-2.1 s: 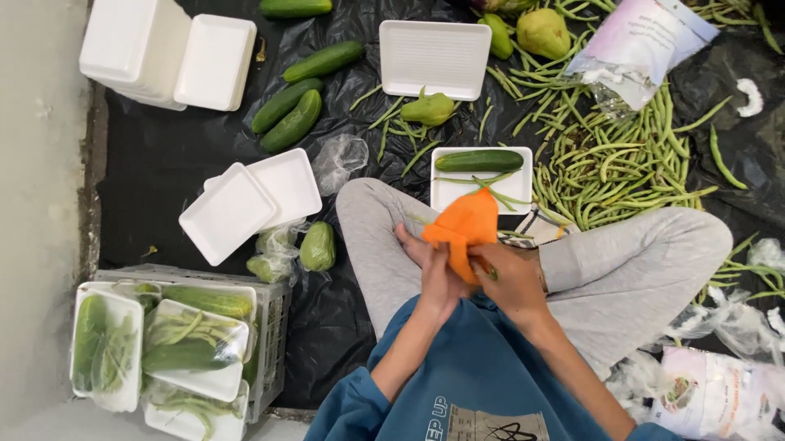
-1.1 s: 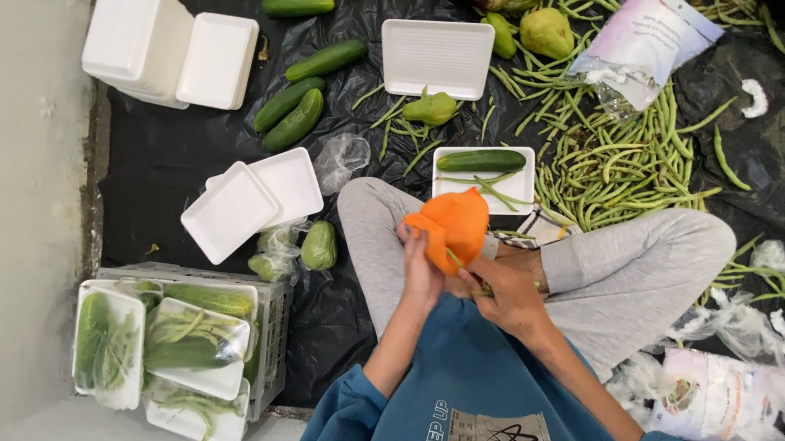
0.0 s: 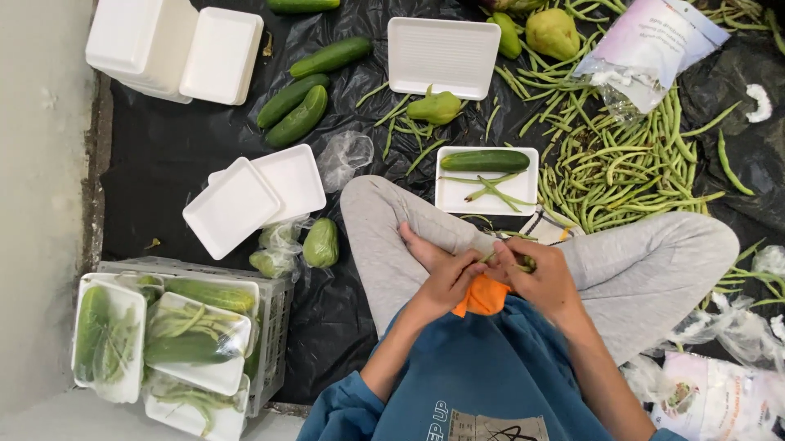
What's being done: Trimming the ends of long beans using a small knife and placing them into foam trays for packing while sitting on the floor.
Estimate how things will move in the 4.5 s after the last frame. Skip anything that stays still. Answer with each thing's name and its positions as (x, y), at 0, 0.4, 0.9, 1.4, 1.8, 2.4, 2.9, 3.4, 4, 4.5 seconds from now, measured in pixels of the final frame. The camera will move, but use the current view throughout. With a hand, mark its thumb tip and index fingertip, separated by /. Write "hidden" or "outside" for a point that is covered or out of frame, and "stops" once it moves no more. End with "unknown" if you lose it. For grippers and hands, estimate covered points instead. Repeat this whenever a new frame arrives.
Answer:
orange cloth: (483, 296) (476, 286) (460, 229) (503, 237) (490, 285) (472, 260) (497, 271) (472, 250) (438, 229) (470, 242)
handful of green beans: (518, 261) (573, 248) (568, 244) (530, 261) (538, 261) (573, 254) (513, 262) (509, 271) (531, 261) (532, 250)
left hand: (478, 264)/(489, 267) (468, 263)/(478, 257) (437, 226)/(424, 228) (501, 255)/(502, 241) (499, 260)/(486, 263) (433, 232)/(418, 222) (475, 242)/(484, 226) (451, 223)/(450, 210) (409, 216)/(417, 208) (474, 251)/(479, 258)
right hand: (497, 251)/(500, 268) (544, 225)/(538, 244) (548, 229)/(544, 230) (512, 257)/(503, 250) (520, 258)/(512, 249) (540, 239)/(533, 233) (498, 264)/(495, 252) (492, 269)/(488, 260) (511, 265)/(506, 249) (519, 253)/(515, 242)

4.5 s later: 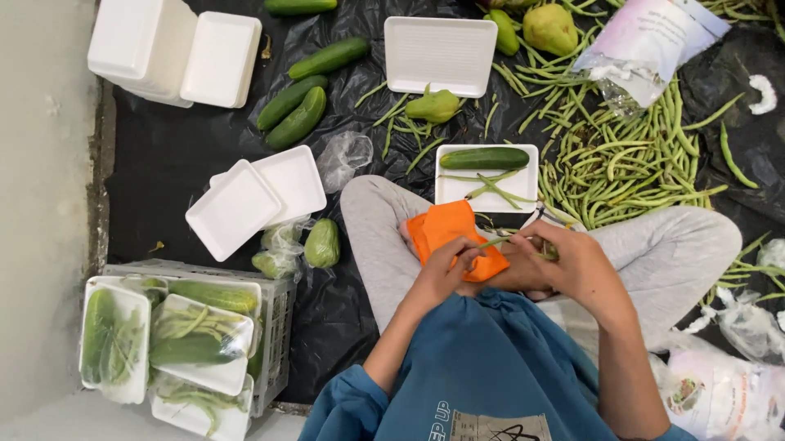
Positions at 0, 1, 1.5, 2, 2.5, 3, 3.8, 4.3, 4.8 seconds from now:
orange cloth: (450, 235) (450, 235) (450, 235) (450, 235) (450, 235) (450, 235) (464, 197) (506, 240) (508, 264)
handful of green beans: (535, 249) (529, 240) (563, 212) (545, 252) (506, 243) (541, 233) (544, 232) (558, 226) (574, 220)
left hand: (476, 249)/(482, 257) (456, 230)/(466, 240) (481, 198)/(482, 192) (528, 252)/(537, 239) (505, 243)/(515, 246) (503, 246)/(505, 238) (464, 232)/(463, 239) (487, 237)/(497, 239) (502, 258)/(492, 277)
right hand: (521, 252)/(517, 240) (500, 227)/(495, 226) (541, 195)/(533, 188) (566, 216)/(515, 219) (505, 221)/(487, 226) (553, 208)/(531, 223) (510, 234)/(521, 235) (491, 258)/(494, 223) (534, 218)/(542, 218)

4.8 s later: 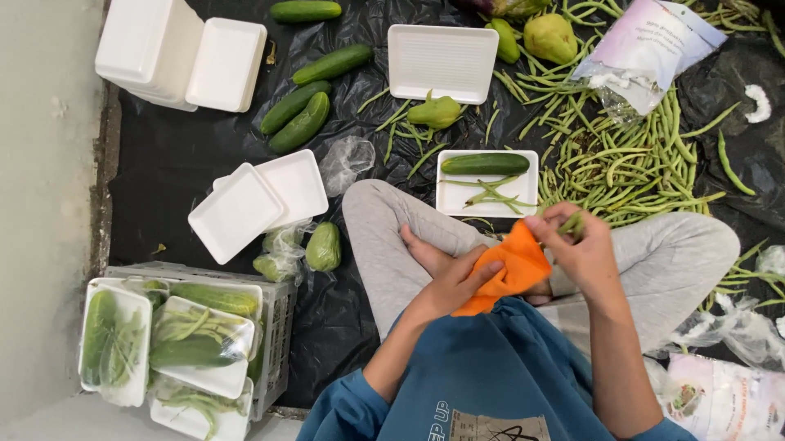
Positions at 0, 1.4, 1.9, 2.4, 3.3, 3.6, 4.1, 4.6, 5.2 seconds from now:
orange cloth: (508, 266) (453, 222) (403, 207) (440, 225) (482, 265) (463, 224) (487, 263) (508, 224) (467, 258)
handful of green beans: (570, 224) (473, 275) (508, 289) (542, 266) (545, 260) (530, 263) (522, 264) (529, 257) (573, 275)
left hand: (500, 261)/(490, 280) (423, 223)/(426, 212) (394, 213)/(406, 197) (461, 254)/(474, 227) (452, 243)/(445, 231) (502, 266)/(501, 245) (492, 258)/(506, 265) (508, 251)/(516, 249) (458, 249)/(470, 239)
right hand: (532, 222)/(539, 222) (465, 274)/(467, 269) (492, 280)/(490, 278) (524, 258)/(518, 256) (521, 238)/(536, 266) (513, 249)/(513, 266) (503, 242)/(518, 277) (506, 239)/(530, 271) (536, 240)/(544, 267)

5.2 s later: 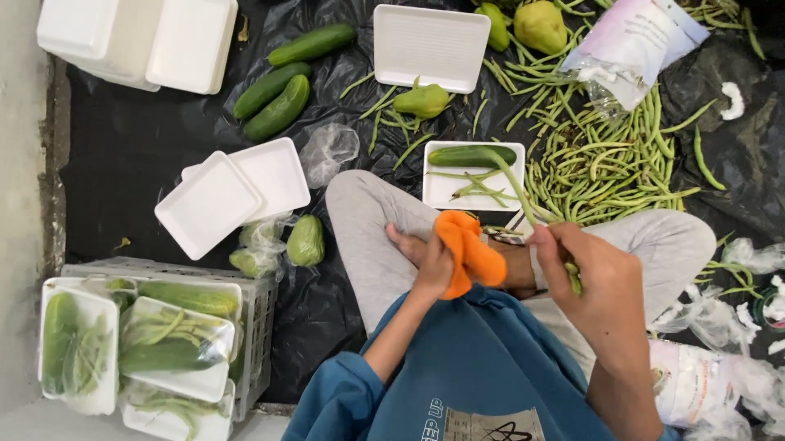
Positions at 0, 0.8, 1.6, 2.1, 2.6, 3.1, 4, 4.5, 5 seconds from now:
orange cloth: (465, 252) (463, 222) (493, 239) (471, 250) (473, 228) (456, 214) (404, 198) (487, 212) (462, 238)
handful of green beans: (567, 267) (489, 271) (504, 259) (530, 256) (504, 246) (473, 259) (519, 278) (503, 243) (522, 212)
left hand: (445, 236)/(457, 226) (436, 222)/(440, 211) (480, 264)/(489, 247) (458, 247)/(462, 220) (415, 223)/(460, 210) (432, 214)/(448, 206) (389, 191)/(380, 197) (465, 238)/(482, 204) (450, 224)/(470, 217)
right hand: (531, 231)/(537, 258) (481, 257)/(483, 259) (483, 237)/(491, 256) (505, 227)/(511, 248) (484, 227)/(488, 225) (467, 248)/(469, 250) (490, 256)/(501, 267) (494, 231)/(498, 237) (496, 194)/(499, 207)

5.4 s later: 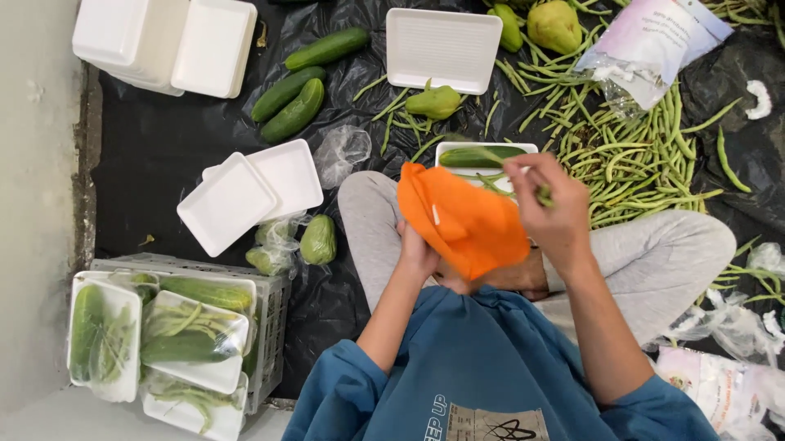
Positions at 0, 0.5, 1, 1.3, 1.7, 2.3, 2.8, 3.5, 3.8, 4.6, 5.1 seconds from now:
orange cloth: (464, 220) (468, 153) (429, 146) (377, 160) (449, 195) (448, 225) (397, 220) (437, 212) (447, 230) (447, 216) (427, 191)
handful of green beans: (540, 192) (482, 196) (484, 232) (529, 233) (489, 225) (527, 211) (531, 197) (484, 219) (485, 218) (493, 191) (428, 217)
left hand: (425, 202)/(414, 210) (455, 166)/(459, 151) (436, 171)/(436, 156) (396, 213)/(396, 198) (449, 226)/(452, 216) (431, 218)/(443, 201) (395, 221)/(394, 201) (425, 227)/(433, 209) (444, 241)/(430, 215) (433, 226)/(412, 213) (415, 200)/(411, 186)
right hand: (510, 167)/(505, 169) (470, 188)/(472, 184) (473, 225)/(474, 223) (508, 222)/(507, 218) (475, 220)/(478, 221) (501, 204)/(499, 206) (526, 184)/(530, 187) (460, 221)/(469, 213) (459, 222)/(463, 224) (473, 193)/(487, 184) (440, 226)/(438, 227)

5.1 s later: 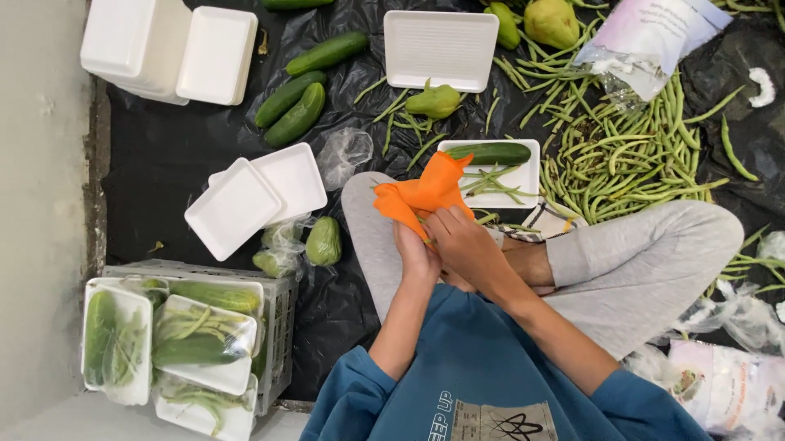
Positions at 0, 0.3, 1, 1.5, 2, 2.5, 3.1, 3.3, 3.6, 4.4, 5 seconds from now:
orange cloth: (424, 194) (423, 203) (457, 203) (458, 248) (457, 260) (463, 264) (456, 252) (446, 218) (444, 200) (412, 198) (475, 223)
handful of green beans: (424, 219) (425, 227) (460, 205) (487, 188) (470, 223) (487, 208) (509, 189) (452, 202) (464, 241) (442, 234) (550, 218)
left hand: (412, 203)/(409, 189) (436, 207)/(416, 184) (452, 244)/(443, 203) (456, 249)/(457, 226) (450, 240)/(451, 218) (410, 246)/(413, 228) (424, 223)/(427, 206) (431, 217)/(434, 200) (428, 215)/(432, 199) (444, 200)/(431, 174) (456, 226)/(457, 214)
right hand: (437, 228)/(434, 229) (443, 235)/(441, 236) (453, 223)/(473, 221) (476, 193)/(487, 202) (453, 227)/(458, 224) (472, 226)/(464, 229) (490, 186)/(491, 183) (454, 213)/(455, 206) (464, 220)/(439, 201) (463, 246)/(460, 231) (509, 198)/(511, 200)

